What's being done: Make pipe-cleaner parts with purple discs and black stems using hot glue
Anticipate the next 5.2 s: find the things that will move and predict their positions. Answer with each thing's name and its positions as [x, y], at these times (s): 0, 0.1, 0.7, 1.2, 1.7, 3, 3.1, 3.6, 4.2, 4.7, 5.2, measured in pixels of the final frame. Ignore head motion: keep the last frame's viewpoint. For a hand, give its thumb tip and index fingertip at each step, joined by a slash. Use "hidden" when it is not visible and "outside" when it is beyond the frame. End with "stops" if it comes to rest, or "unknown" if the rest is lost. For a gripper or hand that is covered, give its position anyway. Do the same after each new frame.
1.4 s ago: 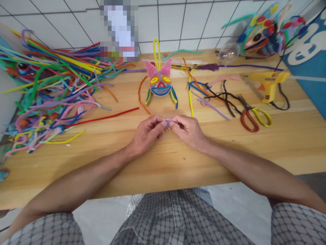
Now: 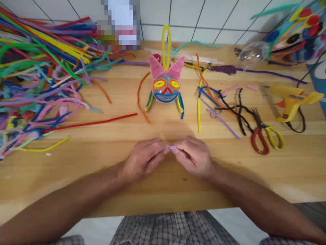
small purple pipe-cleaner disc: [172, 148] [172, 147] [170, 143] [169, 141] [171, 141] [162, 138] [164, 138] [164, 137] [164, 137] [172, 135] [172, 133]
left hand: [167, 152]/[171, 152] [166, 150]/[171, 151] [166, 148]/[170, 149] [168, 145]/[166, 147] [168, 145]/[167, 149] [166, 137]/[159, 142] [166, 138]/[159, 142] [163, 137]/[160, 141] [163, 137]/[162, 143] [172, 136]/[170, 141] [170, 135]/[170, 140]
right hand: [173, 148]/[173, 154] [172, 147]/[172, 153] [171, 145]/[171, 152] [169, 143]/[172, 149] [170, 144]/[173, 149] [297, 210]/[300, 208] [297, 214]/[303, 214] [267, 156]/[250, 155] [169, 142]/[171, 139] [174, 136]/[176, 140] [173, 133]/[175, 137]

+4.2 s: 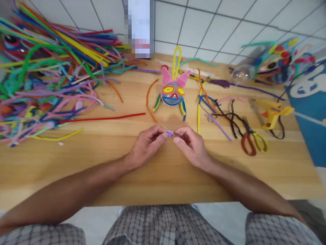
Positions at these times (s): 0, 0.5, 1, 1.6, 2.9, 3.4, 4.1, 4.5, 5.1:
small purple pipe-cleaner disc: [170, 134] [176, 132] stops
left hand: [169, 134]/[167, 139] [176, 133]/[174, 138] [174, 133]/[174, 137] [174, 133]/[174, 139] stops
right hand: [173, 139]/[174, 137] [178, 133]/[179, 138] [177, 131]/[178, 135] [176, 133]/[178, 136] stops

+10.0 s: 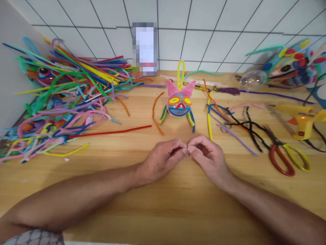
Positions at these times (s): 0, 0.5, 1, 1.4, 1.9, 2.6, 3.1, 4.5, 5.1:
right hand: [189, 146]/[189, 151] [188, 146]/[189, 151] [188, 146]/[190, 151] [187, 145]/[189, 150] [187, 145]/[188, 149] [187, 145]/[188, 149] [187, 146]/[188, 148] [186, 145]/[188, 145] [186, 146]/[188, 143]

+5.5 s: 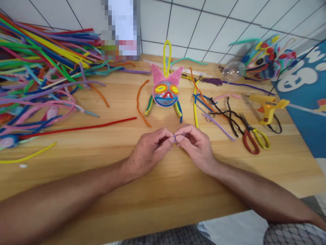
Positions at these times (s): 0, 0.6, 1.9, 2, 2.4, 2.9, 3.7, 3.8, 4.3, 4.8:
small purple pipe-cleaner disc: [175, 137] [174, 135] [173, 137] [172, 136] [169, 129] [171, 131] [172, 132] stops
left hand: [172, 140]/[172, 146] [172, 139]/[172, 145] [170, 139]/[168, 146] [170, 137]/[167, 144] [170, 129]/[165, 133] [171, 132]/[166, 136] [172, 133]/[168, 137] [172, 133]/[167, 137] stops
right hand: [175, 137]/[176, 136] [174, 137]/[178, 142] [190, 137]/[181, 125] [187, 138]/[180, 126] [194, 132]/[188, 118] [191, 146]/[184, 126] [180, 147]/[182, 129] [180, 148]/[182, 126] [183, 141]/[182, 144] [181, 142]/[181, 145]

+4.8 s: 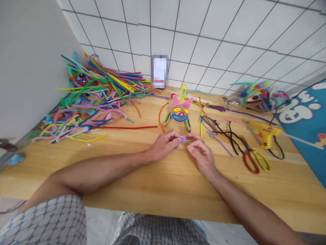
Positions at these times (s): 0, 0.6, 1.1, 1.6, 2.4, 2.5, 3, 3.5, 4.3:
right hand: [188, 147]/[188, 150] [188, 147]/[188, 150] [187, 147]/[187, 150] [188, 147]/[188, 145] [184, 145]/[187, 149] [184, 146]/[187, 150] [183, 146]/[186, 150] [183, 146]/[186, 151] [189, 140]/[187, 140]

